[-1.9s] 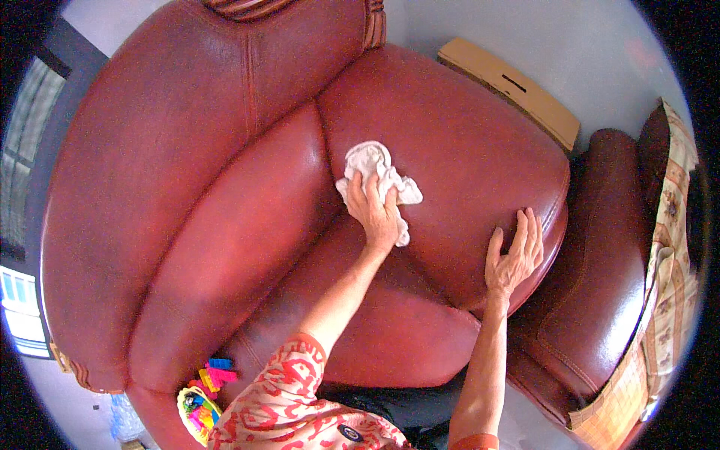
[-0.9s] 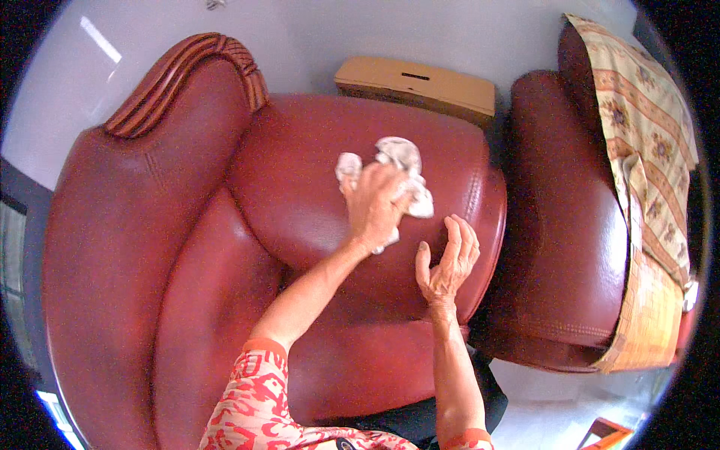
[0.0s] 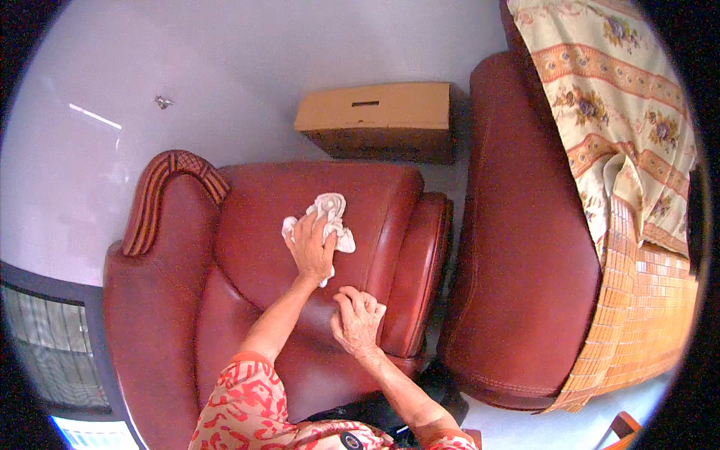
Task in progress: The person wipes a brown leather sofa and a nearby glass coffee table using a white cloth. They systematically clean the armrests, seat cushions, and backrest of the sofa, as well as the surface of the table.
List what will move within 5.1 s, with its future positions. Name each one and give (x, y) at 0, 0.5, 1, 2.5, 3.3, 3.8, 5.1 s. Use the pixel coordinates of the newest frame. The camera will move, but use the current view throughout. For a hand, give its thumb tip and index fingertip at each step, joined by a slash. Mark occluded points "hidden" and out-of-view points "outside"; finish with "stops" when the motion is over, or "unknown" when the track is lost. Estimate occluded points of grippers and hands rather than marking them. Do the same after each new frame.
white cloth: (323, 227) (330, 222) (369, 228) (357, 240) (303, 173) (325, 222) (259, 193)
left hand: (334, 236)/(323, 218) (342, 229)/(332, 212) (390, 254)/(392, 228) (373, 266)/(379, 242) (314, 167)/(307, 165) (342, 246)/(339, 221) (263, 194)/(257, 187)
right hand: (335, 315)/(339, 297) (346, 297)/(350, 283) (365, 286)/(383, 270) (359, 286)/(377, 271) (363, 294)/(381, 278) (365, 288)/(381, 272) (378, 281)/(391, 265)

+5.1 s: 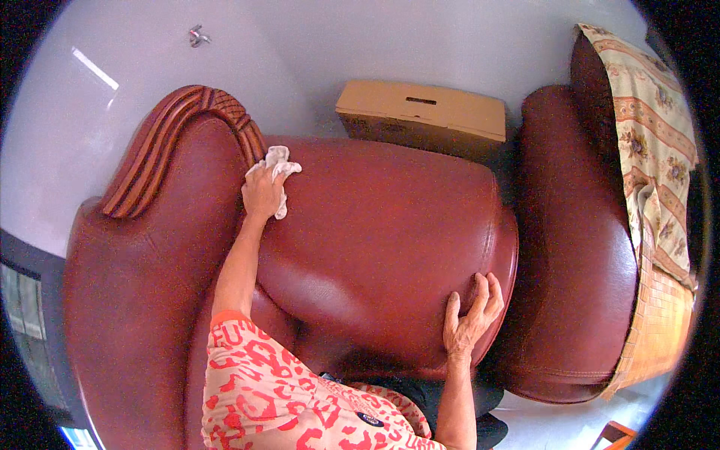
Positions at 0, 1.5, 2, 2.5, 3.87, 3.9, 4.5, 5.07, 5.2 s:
white cloth: (274, 174) (614, 373) (623, 301) (608, 297) (586, 285) (583, 293) (562, 293) (534, 227) (528, 249)
left hand: (282, 176)/(272, 166) (530, 316)/(546, 291) (510, 309)/(516, 294) (513, 313)/(516, 297) (512, 339)/(519, 320) (512, 338)/(519, 319) (500, 359)/(514, 343) (521, 347)/(530, 329) (527, 340)/(532, 325)
right hand: (456, 295)/(480, 275) (604, 366)/(619, 369) (608, 284)/(625, 288) (585, 318)/(598, 296) (567, 311)/(572, 289) (563, 319)/(569, 296) (545, 307)/(546, 291) (519, 248)/(521, 242) (513, 274)/(514, 262)

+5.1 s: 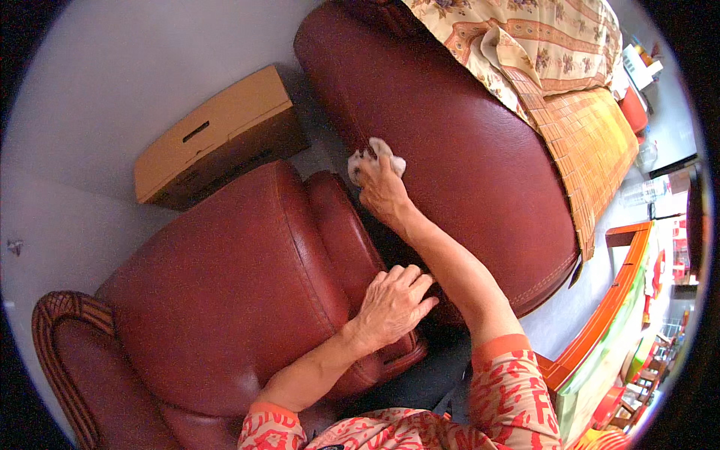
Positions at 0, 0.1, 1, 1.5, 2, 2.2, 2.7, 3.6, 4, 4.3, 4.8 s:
white cloth: (376, 162) (385, 187) (421, 201) (416, 225) (465, 272) (504, 246) (530, 274) (500, 294) (471, 315) (521, 300) (549, 256)
left hand: (432, 305)/(430, 280) (432, 298)/(428, 279) (434, 296)/(426, 276) (418, 272)/(406, 264) (405, 274)/(393, 262) (400, 274)/(387, 261) (385, 251)/(374, 241) (512, 257)/(514, 222) (505, 251)/(510, 220) (498, 249)/(505, 219) (499, 261)/(500, 223)
right hand: (373, 194)/(373, 185) (385, 223)/(380, 208) (408, 219)/(402, 207) (405, 256)/(405, 240) (448, 299)/(454, 290) (485, 258)/(496, 249) (514, 276)/(536, 269) (480, 303)/(497, 294) (466, 324)/(474, 310) (514, 294)/(535, 291) (558, 251)/(559, 243)

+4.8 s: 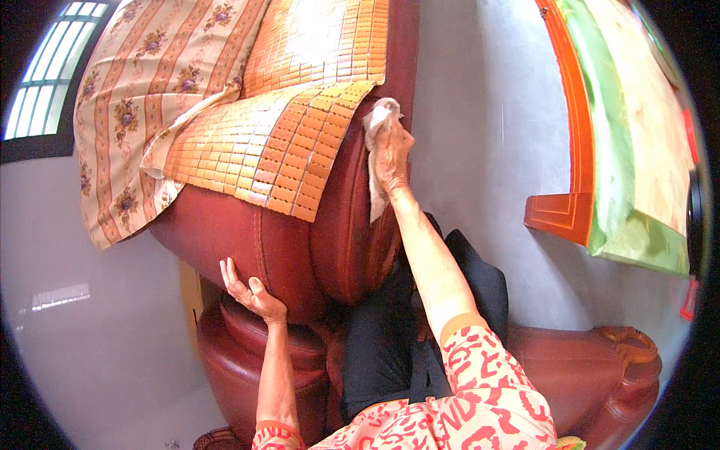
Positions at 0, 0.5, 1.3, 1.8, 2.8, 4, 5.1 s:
white cloth: (381, 141) (381, 217) (316, 250) (317, 316) (322, 100) (231, 158) (330, 163)
left hand: (250, 279)/(229, 260) (253, 277)/(231, 259) (264, 263)/(235, 244) (268, 257)/(238, 243) (293, 210)/(260, 176) (296, 207)/(221, 187) (293, 199)/(256, 169)
right hand: (377, 127)/(381, 113) (387, 194)/(381, 193) (304, 257)/(313, 237) (305, 313)/(316, 298) (316, 100)/(331, 89) (237, 176)/(220, 167) (313, 168)/(327, 158)

